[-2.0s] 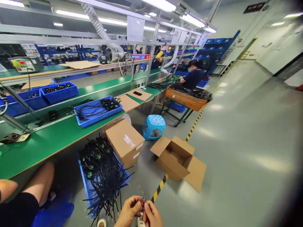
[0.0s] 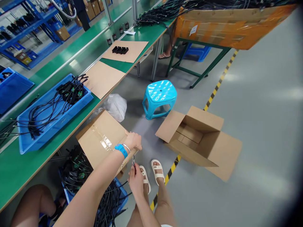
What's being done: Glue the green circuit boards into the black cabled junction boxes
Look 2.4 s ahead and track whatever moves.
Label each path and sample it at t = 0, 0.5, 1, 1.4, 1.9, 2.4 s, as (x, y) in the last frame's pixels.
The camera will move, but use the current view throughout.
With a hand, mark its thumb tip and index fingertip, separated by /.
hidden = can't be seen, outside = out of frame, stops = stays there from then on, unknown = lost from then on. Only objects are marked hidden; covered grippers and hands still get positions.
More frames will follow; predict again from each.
red utility knife: (134, 166) (128, 176) (127, 176) (126, 176) (125, 176) (124, 181)
left hand: (140, 146)/(138, 140) (140, 148)/(139, 142) (139, 148)/(139, 143) (142, 145)/(141, 142) (99, 174)/(94, 168) (109, 184)/(100, 177)
right hand: (133, 166)/(131, 164) (127, 177)/(126, 173) (123, 177)/(123, 172) unknown

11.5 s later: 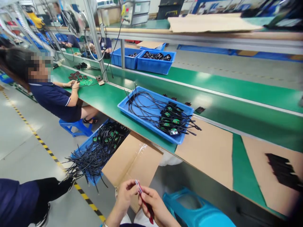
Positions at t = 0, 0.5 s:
red utility knife: (145, 201) (134, 187)
left hand: (139, 185)/(140, 183) (124, 170)/(124, 169)
right hand: (141, 191)/(138, 197) (136, 202)/(130, 183)

